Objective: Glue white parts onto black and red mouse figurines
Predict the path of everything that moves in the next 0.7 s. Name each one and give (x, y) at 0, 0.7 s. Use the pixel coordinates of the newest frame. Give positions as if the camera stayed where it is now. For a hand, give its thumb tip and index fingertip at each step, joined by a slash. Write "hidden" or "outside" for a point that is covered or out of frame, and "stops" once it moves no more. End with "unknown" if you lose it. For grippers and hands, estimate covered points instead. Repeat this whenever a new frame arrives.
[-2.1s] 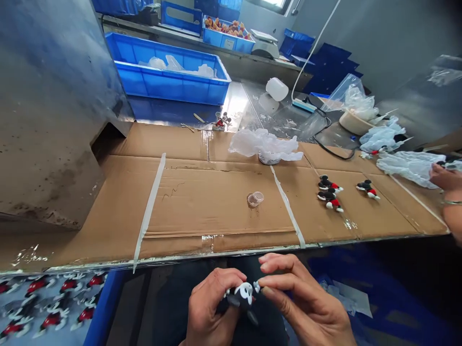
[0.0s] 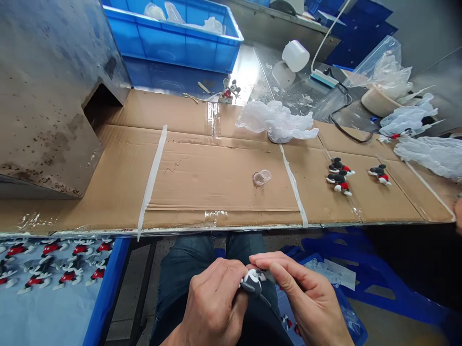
left hand: (243, 280)/(259, 278) (249, 287)/(257, 292)
right hand: (266, 262)/(254, 267) (259, 271)/(257, 285)

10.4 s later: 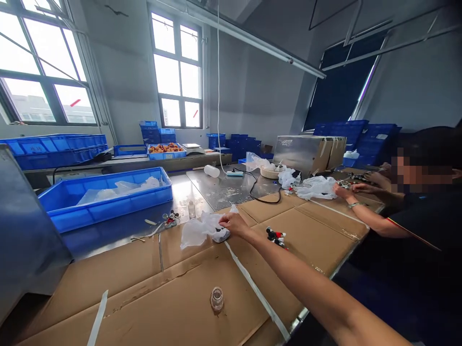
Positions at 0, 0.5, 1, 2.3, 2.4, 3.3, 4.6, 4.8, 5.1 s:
right hand: (217, 221)/(219, 221) (215, 227)/(217, 223) (214, 215)/(213, 219) outside outside outside outside outside outside

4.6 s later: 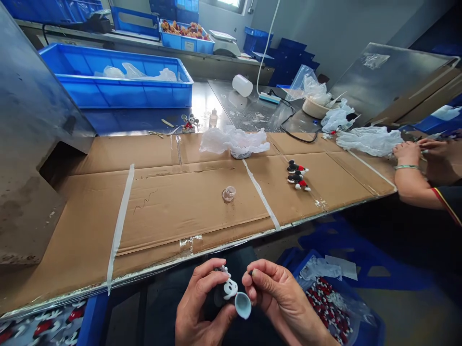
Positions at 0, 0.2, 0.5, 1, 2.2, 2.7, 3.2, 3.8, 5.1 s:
black, red and white mouse figurine: (229, 290) (233, 292) (240, 296) (239, 295) (193, 247) (192, 248) (193, 248) (193, 247) (217, 288)
tiny black plastic piece: (250, 274) (249, 272) (246, 277) (248, 278) (232, 192) (228, 191) (228, 190) (237, 192) (231, 268)
left hand: (234, 304)/(228, 279) (240, 306)/(237, 285) (245, 307)/(248, 283) (243, 307)/(238, 288) (195, 249)/(194, 240) (194, 249)/(192, 240) (195, 249)/(191, 240) (195, 249)/(192, 240) (230, 292)/(203, 278)
right hand: (251, 270)/(248, 273) (250, 265)/(249, 277) (246, 271)/(245, 285) (247, 273)/(247, 281) (233, 188)/(233, 192) (228, 187)/(231, 192) (227, 186)/(230, 191) (235, 189)/(238, 193) (236, 266)/(230, 269)

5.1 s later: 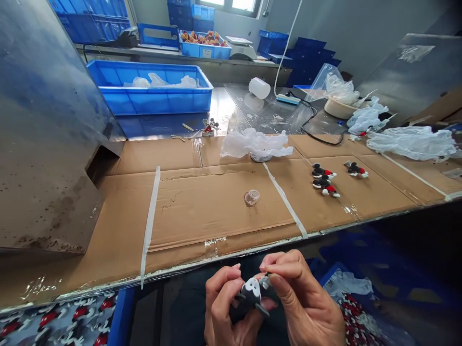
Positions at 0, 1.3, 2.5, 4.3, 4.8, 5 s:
black, red and white mouse figurine: (250, 293) (263, 316) (263, 320) (261, 326) stops
tiny black plastic piece: (266, 274) (267, 295) (268, 298) (270, 304) (271, 312) (270, 314)
left hand: (263, 299)/(237, 281) (263, 310)/(266, 303) (266, 315)/(270, 316) (278, 334)/(268, 325) unknown
right hand: (271, 273)/(265, 275) (272, 289)/(271, 307) (270, 288)/(265, 299) (269, 292)/(273, 315) (271, 308)/(278, 327) (271, 306)/(277, 330)

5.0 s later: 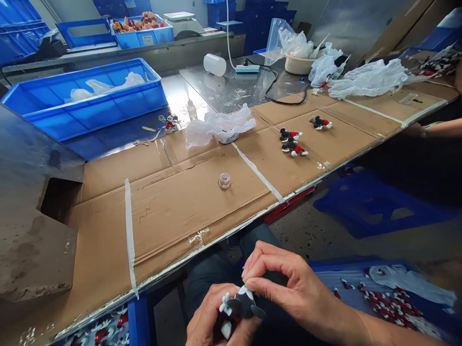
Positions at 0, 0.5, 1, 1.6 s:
black, red and white mouse figurine: (239, 297) (238, 298) (242, 303) (247, 305)
tiny black plastic piece: (245, 284) (251, 271) (244, 282) (251, 285)
right hand: (245, 277)/(253, 295) (247, 263)/(248, 291) (247, 276)/(252, 293) (251, 277)/(252, 290)

